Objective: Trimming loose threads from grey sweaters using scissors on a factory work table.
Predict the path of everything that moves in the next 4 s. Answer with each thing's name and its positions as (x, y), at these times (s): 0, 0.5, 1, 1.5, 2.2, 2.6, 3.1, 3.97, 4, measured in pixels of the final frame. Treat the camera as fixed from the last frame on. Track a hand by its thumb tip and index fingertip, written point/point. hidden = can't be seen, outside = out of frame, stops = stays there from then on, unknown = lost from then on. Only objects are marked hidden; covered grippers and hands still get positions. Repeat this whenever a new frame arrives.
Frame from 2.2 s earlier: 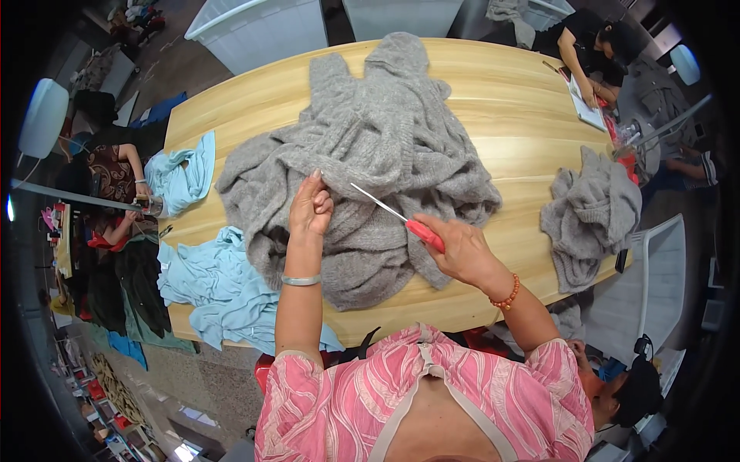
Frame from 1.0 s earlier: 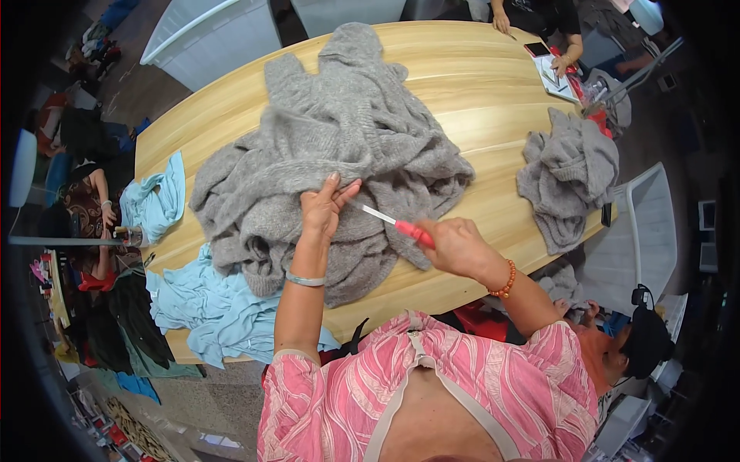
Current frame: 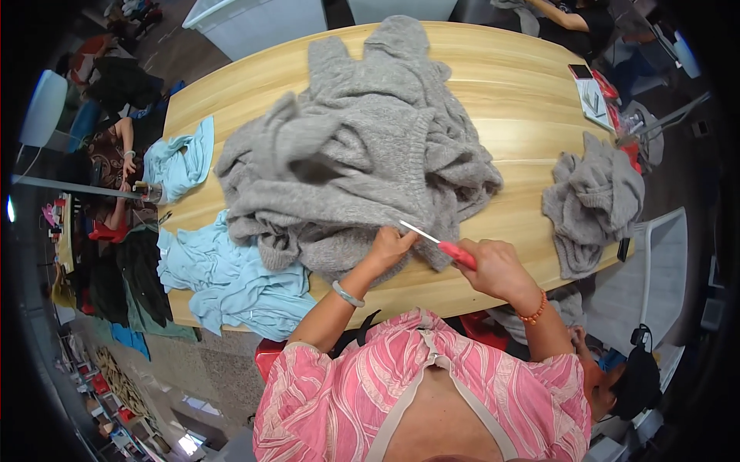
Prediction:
red-handled scissors: (443, 246) (481, 210) (490, 195) (462, 179) (444, 235) (400, 165) (413, 185) (429, 235) (429, 237)
grey knit cardigan: (341, 173) (347, 158) (363, 162) (374, 157) (359, 174) (348, 170) (349, 176) (354, 180) (354, 183)
left hand: (419, 226)/(410, 241) (172, 244)/(177, 230) (403, 184)/(385, 154) (372, 182)/(376, 168) (319, 124)/(316, 121) (342, 124)/(338, 122) (340, 151)/(344, 148) (362, 170)/(366, 167) (362, 170)/(365, 166)
right hand: (458, 265)/(463, 253) (484, 233)/(489, 223) (485, 217)/(494, 214) (459, 201)/(465, 196) (455, 251)/(459, 242) (415, 191)/(426, 184) (429, 209)/(438, 200) (443, 253)/(454, 245) (444, 257)/(456, 248)

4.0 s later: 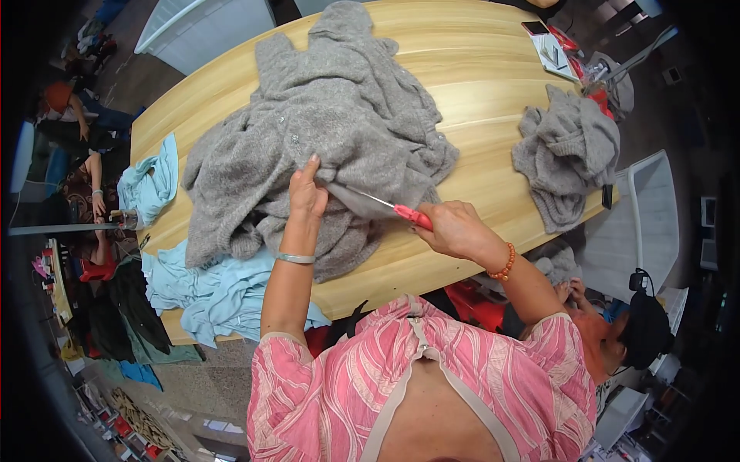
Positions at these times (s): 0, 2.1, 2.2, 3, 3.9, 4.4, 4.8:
red-handled scissors: (397, 209) (540, 209) (533, 214) (482, 198) (517, 197) (467, 190) (476, 192)
grey knit cardigan: (312, 167) (580, 136) (580, 135) (577, 141) stops
grey knit cardigan: hidden hidden hidden (475, 95) (488, 66) (401, 119) (377, 116)
grey knit cardigan: hidden (357, 133) (357, 133) (348, 127) (402, 150) hidden hidden
left hand: (320, 154)/(323, 150) (539, 161)/(538, 157) (533, 161)/(532, 154) (356, 183)/(355, 162) (409, 77)/(425, 56) (336, 189)/(329, 143) (420, 130)/(429, 101)
right hand: (415, 227)/(426, 216) (537, 221)/(545, 207) (531, 225)/(539, 212) (485, 217)/(489, 201) (517, 213)/(522, 201) (469, 209)/(474, 196) (474, 210)/(482, 196)

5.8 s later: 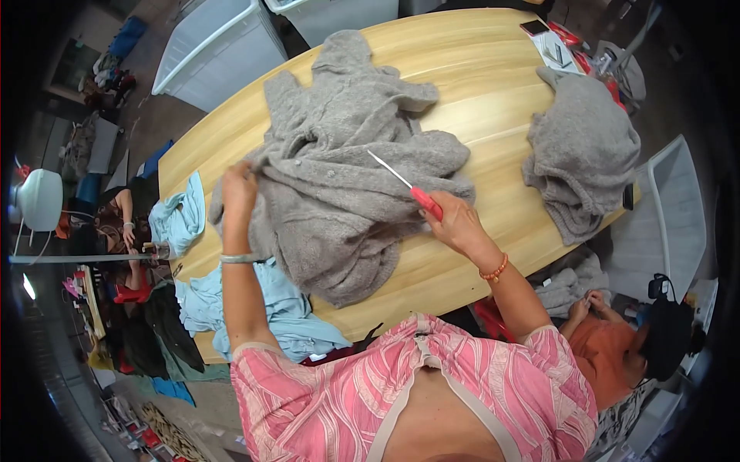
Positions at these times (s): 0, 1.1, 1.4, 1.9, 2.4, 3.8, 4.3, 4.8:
red-handled scissors: (414, 191) (364, 206) (352, 209) (413, 256) (457, 237) (429, 207) (403, 230) (406, 247)
grey knit cardigan: (353, 173) (346, 184) (355, 178) (364, 183) (382, 200) (389, 197) (381, 191) (367, 204)
left hand: (249, 175)/(247, 162) (283, 178)/(270, 173) (291, 188)/(292, 181) (330, 218)/(334, 207) (355, 219)/(334, 200) (348, 152)/(339, 144) (303, 207)/(284, 181) (302, 247)/(280, 229)
right hand: (426, 209)/(431, 200) (378, 222)/(384, 210) (369, 234)/(379, 223) (428, 273)/(434, 260) (465, 255)/(464, 237) (442, 229)/(448, 221) (424, 243)/(425, 232) (425, 264)/(422, 255)

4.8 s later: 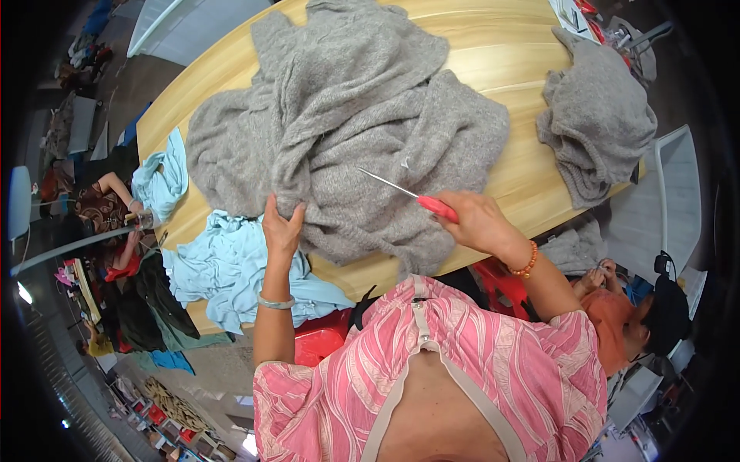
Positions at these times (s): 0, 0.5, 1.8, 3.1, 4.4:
red-handled scissors: (420, 200) (404, 181) (602, 216) (518, 208) (494, 215)
grey knit cardigan: (376, 150) (489, 223) (614, 111) stops
left hand: (298, 201)/(273, 181) (410, 362)/(449, 335) (575, 165)/(577, 136) (481, 181)/(485, 163) (444, 185)/(444, 156)
right hand: (441, 220)/(437, 210) (459, 225)/(457, 200) (586, 221)/(597, 210) (521, 231)/(527, 218) (500, 234)/(503, 219)

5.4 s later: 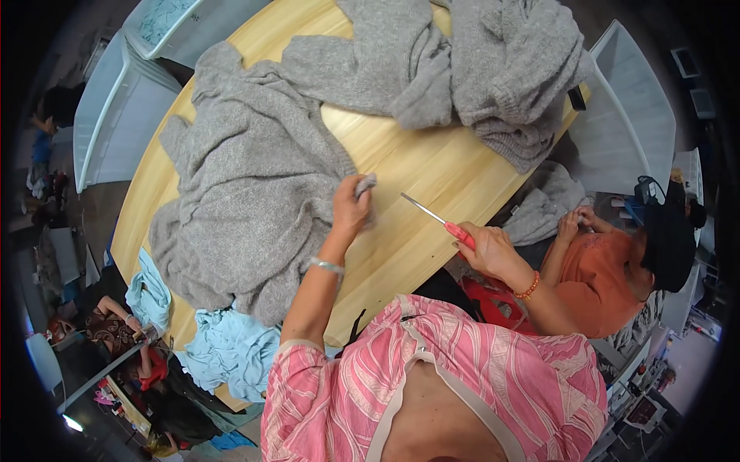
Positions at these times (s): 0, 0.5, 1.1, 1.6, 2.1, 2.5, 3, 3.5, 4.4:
red-handled scissors: (447, 225) (407, 212) (416, 218) (374, 220) (321, 186) (354, 167) (396, 170) (346, 193) (321, 265)
grey knit cardigan: (260, 179) (253, 209) (241, 194) (239, 180) (240, 187) (231, 174) (233, 166) (227, 220) (235, 218)
left hand: (365, 190)/(363, 180) (232, 366)/(229, 359) (288, 175)/(290, 148) (250, 214)/(244, 202) (244, 230)/(240, 216) (301, 154)/(278, 133) (238, 152)/(233, 151) (261, 276)/(261, 273) (228, 249)/(230, 236)
right hand: (458, 246)/(462, 235) (421, 230)/(424, 218) (430, 231)/(430, 218) (394, 237)/(394, 223) (344, 204)/(349, 190) (371, 185)/(379, 176) (408, 189)/(412, 176) (364, 209)/(361, 193) (342, 272)/(336, 257)

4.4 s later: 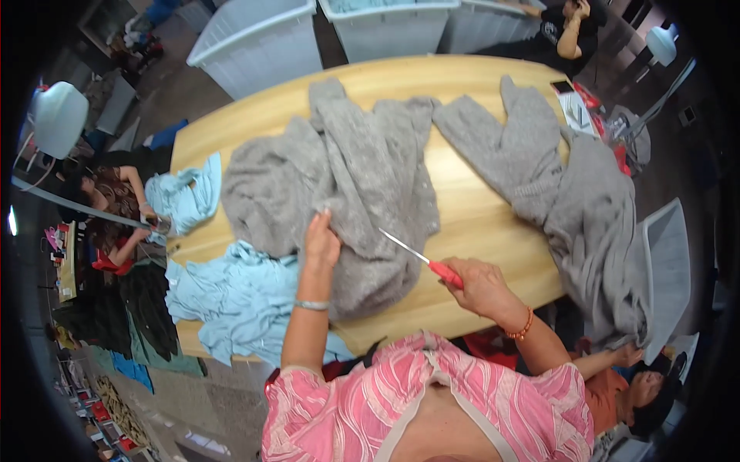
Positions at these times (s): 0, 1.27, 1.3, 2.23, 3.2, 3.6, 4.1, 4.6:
red-handled scissors: (431, 264) (432, 277) (431, 280) (446, 287) (455, 260) (561, 224) (613, 202) (592, 218)
grey knit cardigan: (353, 191) (350, 196) (350, 196) (351, 210) (445, 200) (634, 206) (595, 201) (597, 204)
grey knit cardigan: (515, 148) (515, 148) (515, 148) (515, 148) (515, 148) (515, 148) (517, 145) (479, 126)
left hand: (331, 208)/(336, 201) (310, 247)/(307, 242) (315, 251)/(311, 247) (318, 208)/(328, 199) (497, 223)/(495, 160) (633, 234)/(644, 220) (544, 198)/(548, 168) (473, 125)/(477, 107)
right hand: (446, 278)/(447, 265) (443, 296)/(449, 288) (443, 298)/(449, 290) (460, 303)/(463, 294) (451, 274)/(448, 252) (638, 216)/(648, 187) (614, 211)/(621, 202) (589, 236)/(597, 219)

